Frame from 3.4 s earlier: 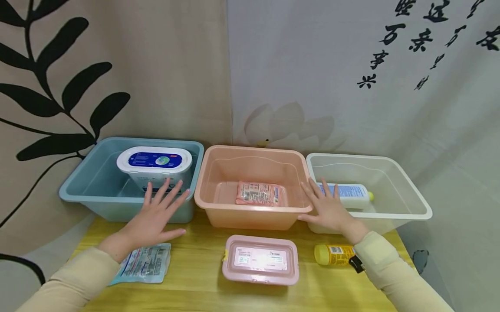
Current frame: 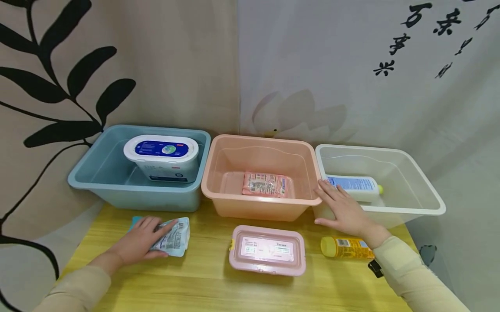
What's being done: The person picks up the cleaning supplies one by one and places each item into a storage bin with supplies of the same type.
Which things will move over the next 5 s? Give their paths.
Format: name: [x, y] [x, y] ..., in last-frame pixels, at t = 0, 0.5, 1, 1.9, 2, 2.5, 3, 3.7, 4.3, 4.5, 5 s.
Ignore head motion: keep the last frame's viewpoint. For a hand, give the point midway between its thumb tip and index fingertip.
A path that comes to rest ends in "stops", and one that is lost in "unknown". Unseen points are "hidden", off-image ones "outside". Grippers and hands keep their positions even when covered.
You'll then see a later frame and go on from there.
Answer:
light blue refill pouch: [161, 236] [163, 229] [165, 219] [180, 194] [182, 191] [197, 178] [213, 170] [234, 167] [243, 171] [243, 173] [242, 175]
left hand: [170, 237] [171, 232] [172, 223] [188, 199] [190, 196] [204, 184] [220, 174] [244, 172] [254, 176] [254, 178] [256, 180]

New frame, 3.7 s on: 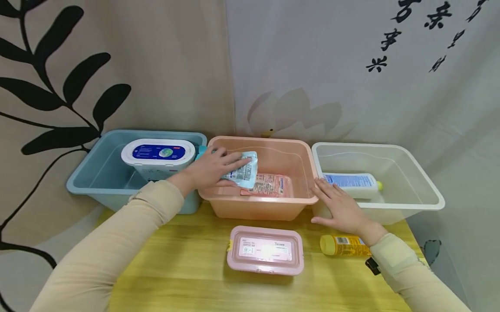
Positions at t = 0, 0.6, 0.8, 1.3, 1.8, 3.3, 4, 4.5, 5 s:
light blue refill pouch: [229, 167] [238, 171] [238, 174] [238, 175] [249, 184] hidden hidden hidden hidden
left hand: [240, 173] [250, 176] [250, 178] [252, 180] [253, 177] [203, 170] [169, 178] [141, 178] [121, 179]

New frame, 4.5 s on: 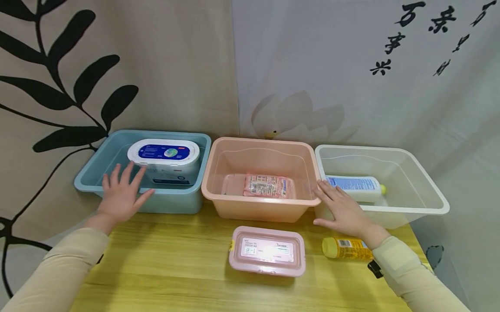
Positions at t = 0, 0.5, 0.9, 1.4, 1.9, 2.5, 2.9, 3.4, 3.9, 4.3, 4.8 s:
left hand: [146, 177] [127, 177] stops

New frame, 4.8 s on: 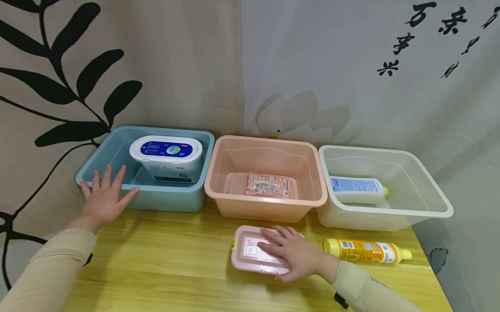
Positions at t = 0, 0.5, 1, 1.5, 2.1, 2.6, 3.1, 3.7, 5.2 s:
pink lidded box: [270, 250] [270, 250] [269, 248] [262, 238] [257, 223] [248, 204] [239, 199] [234, 190] [168, 150]
right hand: [262, 261] [263, 262] [263, 261] [258, 251] [255, 235] [246, 217] [238, 212] [232, 203] [166, 156]

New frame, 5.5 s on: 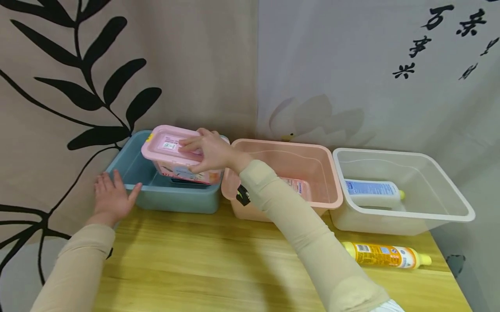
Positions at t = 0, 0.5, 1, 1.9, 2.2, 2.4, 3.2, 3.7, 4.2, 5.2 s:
pink lidded box: [184, 153] [181, 162] [182, 169] [185, 176] stops
right hand: [180, 158] [175, 170] [176, 180] [177, 183] [176, 182] [179, 180] [199, 165] [220, 158] [244, 161] [302, 176]

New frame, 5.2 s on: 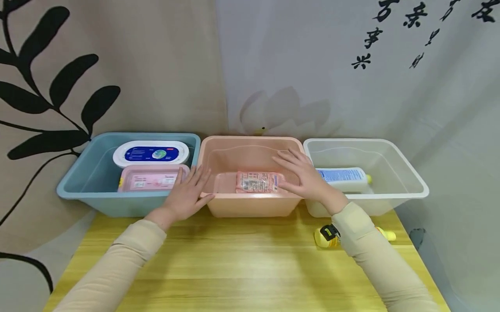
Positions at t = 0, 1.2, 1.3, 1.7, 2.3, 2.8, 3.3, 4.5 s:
yellow detergent bottle: [332, 237] [332, 237] [332, 237] [357, 234] [356, 233] [356, 233] [362, 234] [376, 219]
right hand: [270, 169] [345, 228] [346, 231] [349, 234] [352, 234] [353, 238] [359, 238] [377, 224]

